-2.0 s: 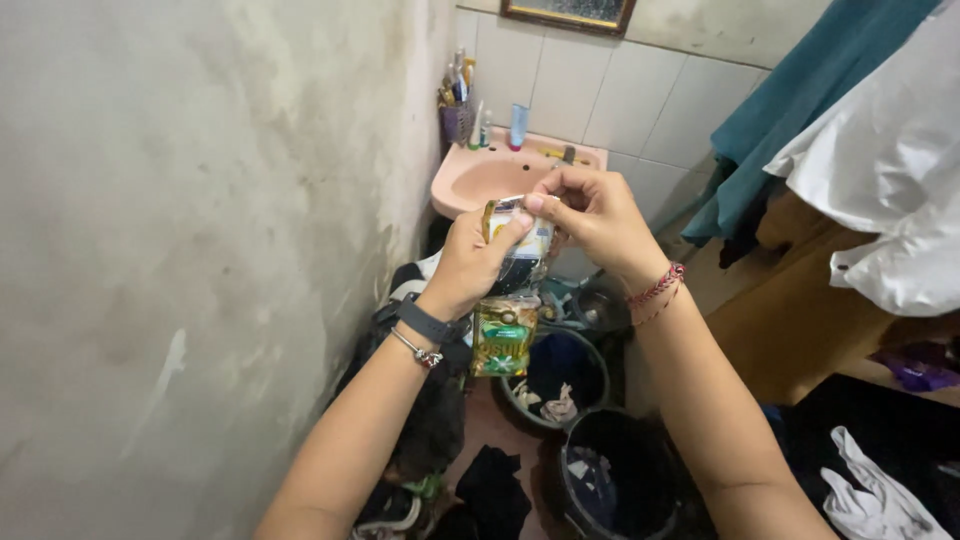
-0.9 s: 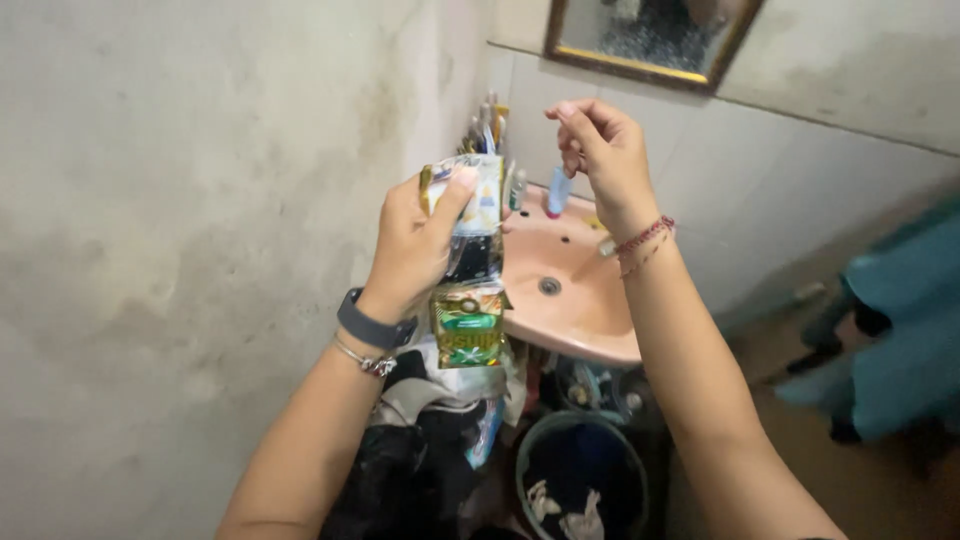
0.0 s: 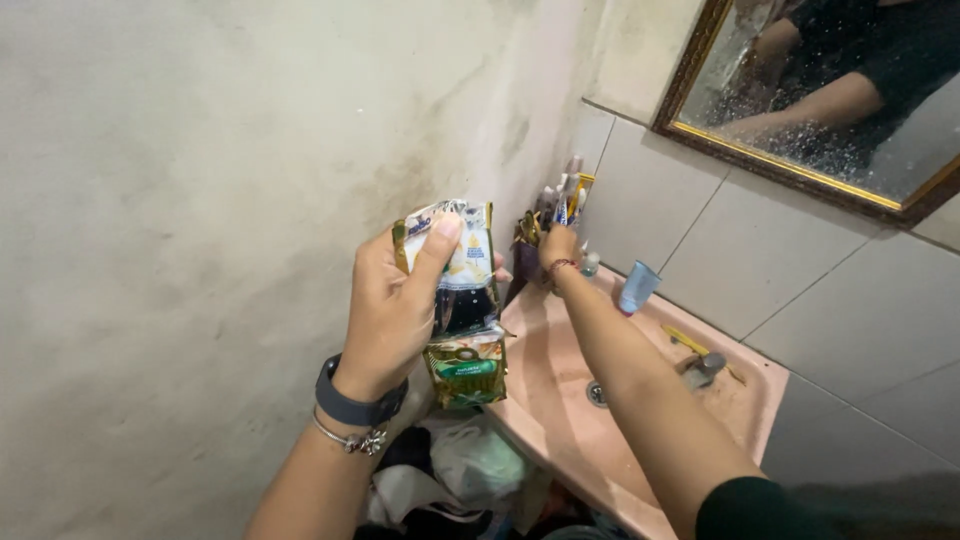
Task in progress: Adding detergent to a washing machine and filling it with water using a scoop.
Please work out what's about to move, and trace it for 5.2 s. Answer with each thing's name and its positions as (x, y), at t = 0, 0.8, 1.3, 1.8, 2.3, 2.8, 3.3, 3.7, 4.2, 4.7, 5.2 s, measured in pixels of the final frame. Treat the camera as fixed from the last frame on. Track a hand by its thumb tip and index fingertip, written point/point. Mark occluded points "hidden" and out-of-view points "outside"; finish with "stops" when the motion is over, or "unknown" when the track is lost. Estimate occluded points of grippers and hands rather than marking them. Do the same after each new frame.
strip of detergent sachets: (462, 310) (449, 330) (551, 411) outside outside outside hidden hidden hidden hidden hidden
black-handled scissors: hidden (548, 191) (654, 277) outside outside hidden hidden hidden hidden hidden hidden
left hand: (450, 224)/(480, 241) (444, 239)/(473, 249) (573, 313)/(600, 314) (787, 508)/(810, 522) outside unknown
right hand: (541, 233)/(547, 229) (553, 182)/(554, 194) (685, 325)/(663, 347) outside outside unknown

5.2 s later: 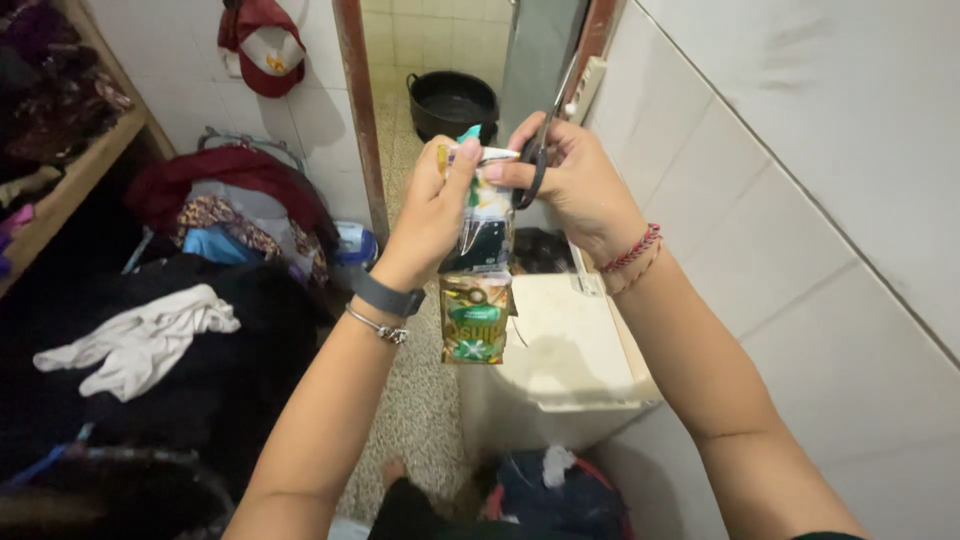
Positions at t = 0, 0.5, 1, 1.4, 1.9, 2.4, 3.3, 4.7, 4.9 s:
strip of detergent sachets: (480, 255) (433, 128) (436, 120) (445, 88) (459, 50) (482, 48) (484, 52) (507, 86) (511, 89)
black-handled scissors: (542, 143) (486, 45) (479, 56) (500, 24) (536, 46) (550, 50) (548, 57) (568, 90) (573, 100)
left hand: (474, 147)/(469, 173) (399, 127)/(389, 71) (446, 72)/(469, 74) (467, 42)/(476, 54) (485, 15)/(492, 31) (517, 16)/(523, 28) (521, 29)/(525, 42) (550, 67)/(558, 85) (554, 73)/(562, 90)
right hand: (496, 173)/(513, 153) (448, 68)/(464, 61) (454, 67)/(465, 64) (475, 35)/(485, 29) (512, 54)/(524, 53) (525, 55)/(538, 65) (522, 65)/(540, 76) (536, 90)/(559, 106) (541, 96)/(565, 112)

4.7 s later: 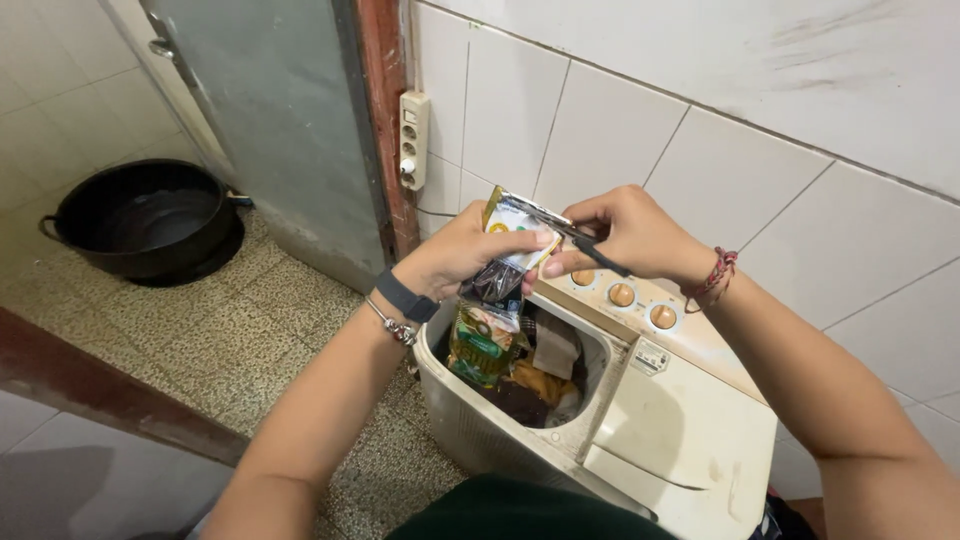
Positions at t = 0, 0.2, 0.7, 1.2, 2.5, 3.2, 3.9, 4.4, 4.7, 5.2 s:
strip of detergent sachets: (497, 288) (502, 286) (519, 281) (529, 283) (508, 287) (519, 276) (539, 261) (543, 288) (537, 328) (541, 346)
black-handled scissors: (571, 237) (579, 240) (599, 233) (604, 234) (599, 256) (626, 330) (674, 393) stops
left hand: (544, 237)/(553, 239) (555, 239)/(562, 241) (576, 236)/(579, 242) (590, 243)/(596, 246) (566, 251)/(572, 253) (572, 228)/(574, 238) (577, 189)/(581, 198) (573, 214)/(581, 222) (540, 241)/(550, 246) (549, 315)/(558, 314)
right hand: (550, 272)/(556, 251) (553, 269)/(561, 248) (571, 259)/(575, 238) (577, 260)/(585, 238) (584, 286)/(584, 218) (622, 339)/(637, 332) (676, 408)/(679, 395) (546, 314)/(539, 302) (531, 317)/(524, 320) (537, 321)/(529, 321)

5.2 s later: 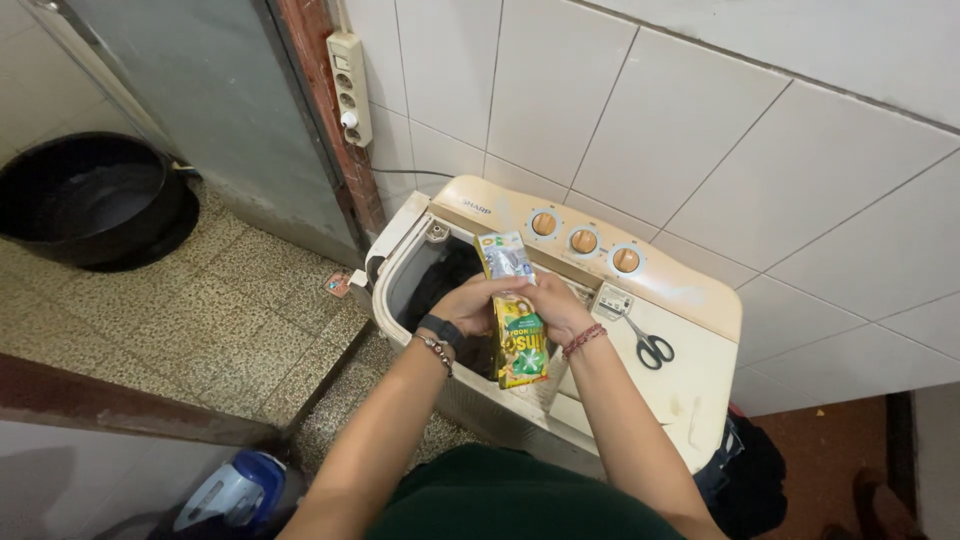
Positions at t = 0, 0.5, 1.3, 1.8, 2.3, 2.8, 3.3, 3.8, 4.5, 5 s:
strip of detergent sachets: (514, 309) (512, 319) (509, 332) (511, 302) (492, 296) (478, 311) (474, 314) (470, 315) (473, 320) (470, 311)
left hand: (521, 277)/(531, 275) (508, 278)/(517, 279) (487, 267)/(507, 271) (521, 290)/(528, 296) (498, 283)/(506, 288) (481, 281)/(491, 292) (473, 287)/(483, 293) (475, 288)/(484, 289) (473, 297)/(481, 305) (472, 284)/(482, 295)
right hand: (510, 284)/(503, 284) (507, 291)/(503, 298) (499, 303)/(497, 312) (517, 272)/(507, 284) (500, 271)/(491, 281) (487, 261)/(479, 267) (486, 259)/(475, 266) (467, 276)/(461, 277) (477, 257)/(466, 260) (472, 281)/(462, 286)

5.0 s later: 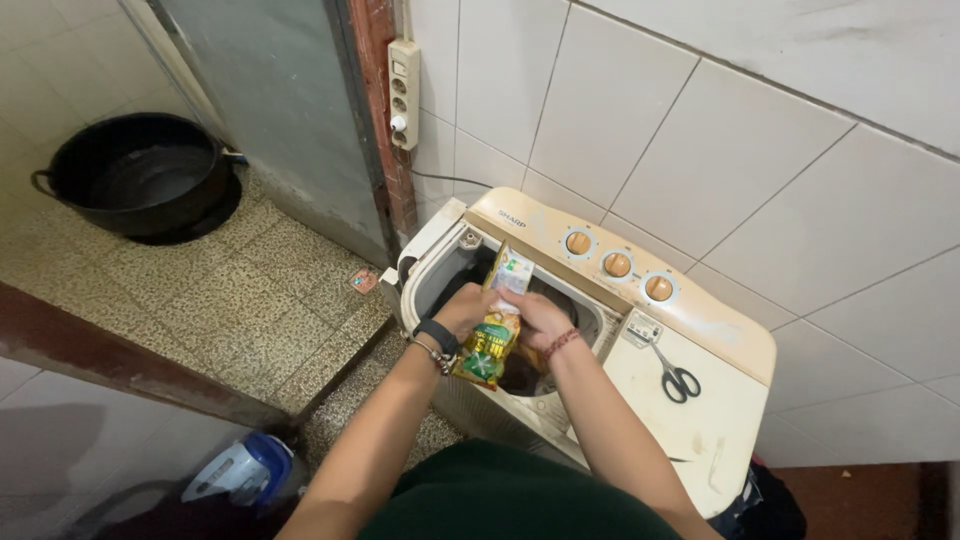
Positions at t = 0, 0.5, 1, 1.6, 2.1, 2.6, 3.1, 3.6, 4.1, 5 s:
strip of detergent sachets: (495, 318) (496, 323) (494, 324) (500, 310) (511, 336) (518, 348) (517, 342) (520, 335) (519, 350) (515, 349)
left hand: (501, 293)/(508, 304) (498, 298)/(505, 309) (493, 298)/(503, 309) (485, 283)/(501, 287) (488, 291)/(501, 290) (481, 284)/(494, 287) (506, 293)/(520, 297) (523, 304)/(537, 304) (513, 294)/(520, 292) (505, 283)/(515, 276)
right hand: (502, 289)/(491, 292) (510, 270)/(502, 273) (514, 272)/(497, 280) (500, 298)/(494, 306) (512, 319)/(507, 329) (516, 334)/(514, 343) (522, 323)/(517, 335) (524, 318)/(523, 329) (525, 330)/(523, 341) (524, 334)/(522, 349)

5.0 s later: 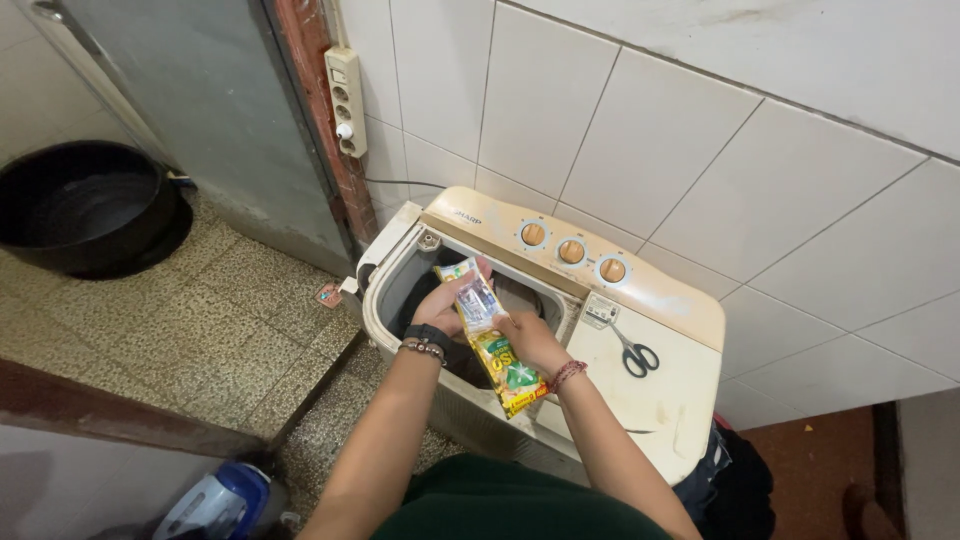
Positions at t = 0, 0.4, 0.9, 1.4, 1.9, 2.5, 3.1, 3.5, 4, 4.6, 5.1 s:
strip of detergent sachets: (490, 333) (492, 333) (492, 332) (498, 306) (495, 313) (490, 322) (487, 334) (484, 337) (484, 341) stops
left hand: (471, 269)/(481, 261) (467, 263)/(479, 256) (475, 273)/(490, 274) (498, 278)/(516, 284) (496, 277)/(517, 284) (494, 280)/(516, 294) (493, 293)/(503, 297) (484, 286)/(491, 294) (481, 278)/(479, 283) (486, 280)/(497, 290) (481, 293)/(495, 293)
right hand: (496, 318)/(497, 333) (496, 319)/(495, 333) (497, 314)/(501, 319) (505, 297)/(510, 297) (501, 304)/(502, 302) (492, 305)/(479, 305) (492, 303)/(483, 309) (488, 312)/(486, 331) (488, 318)/(491, 334) stops

